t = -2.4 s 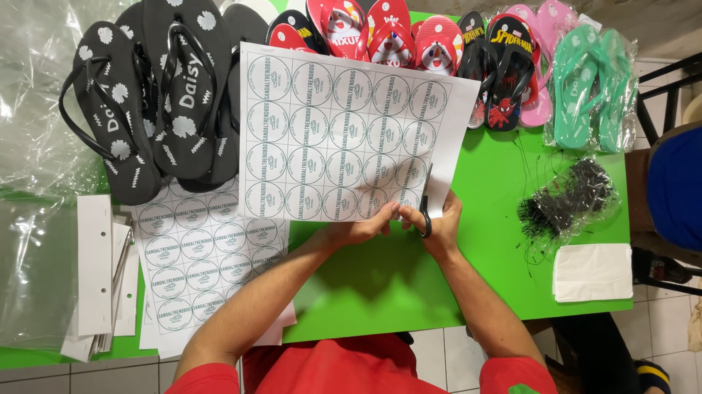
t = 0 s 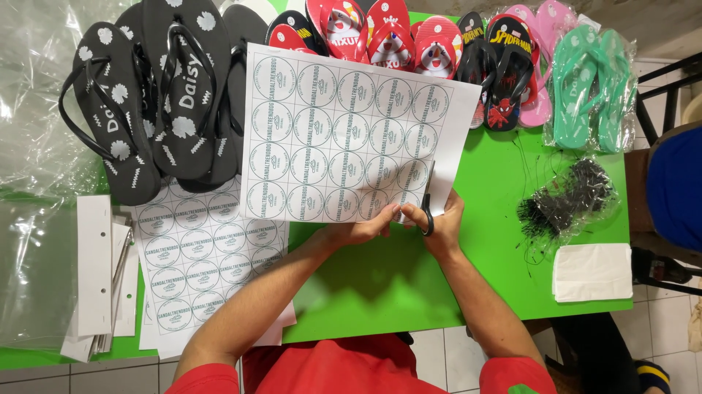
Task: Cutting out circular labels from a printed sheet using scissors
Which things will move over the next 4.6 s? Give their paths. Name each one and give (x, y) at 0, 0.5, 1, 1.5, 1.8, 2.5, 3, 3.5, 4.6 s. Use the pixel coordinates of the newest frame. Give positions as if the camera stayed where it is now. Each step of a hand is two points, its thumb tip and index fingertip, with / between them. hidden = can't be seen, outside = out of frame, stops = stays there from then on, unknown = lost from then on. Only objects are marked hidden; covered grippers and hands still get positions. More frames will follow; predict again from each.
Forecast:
printed sheet of circular labels: hidden hidden (355, 141) (354, 141) (354, 141) (357, 171) (355, 212) (365, 239) (362, 260)
black-handled scissors: (427, 200) (428, 201) (429, 200) (430, 200) (428, 199) (450, 212) (464, 220) (463, 233) (444, 236)
right hand: (398, 205)/(415, 197) (398, 204)/(417, 195) (397, 205)/(418, 192) (396, 205)/(417, 192) (397, 203)/(418, 191) (416, 222)/(424, 200) (438, 250)/(442, 209) (442, 259)/(438, 229) (428, 266)/(419, 228)

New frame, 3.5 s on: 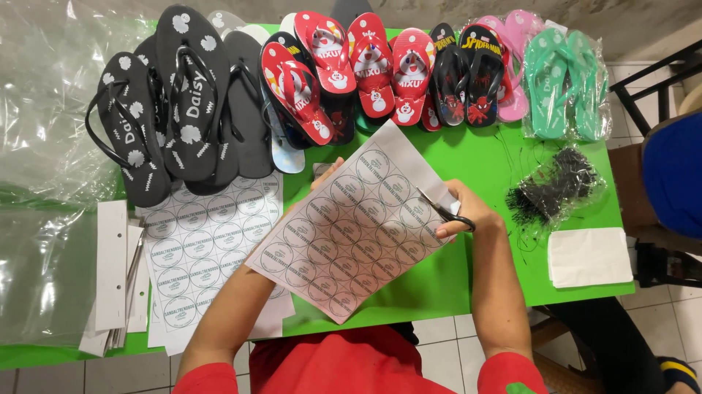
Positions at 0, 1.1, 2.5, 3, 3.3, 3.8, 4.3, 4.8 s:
printed sheet of circular labels: (354, 223) (352, 241) stops
black-handled scissors: (445, 213) (429, 218) (429, 224) (469, 225) (449, 229) (435, 231) (429, 229) (426, 227)
left hand: (332, 160)/(377, 174) (362, 210)/(356, 207) (349, 207)/(351, 205) (350, 212)/(352, 211) stops
right hand: (428, 238)/(423, 213) (415, 246)/(405, 213) (423, 255)/(410, 213) (463, 254)/(452, 210) (449, 259)/(440, 225) (432, 258)/(424, 229) (418, 252)/(407, 228) (416, 251)/(404, 227)

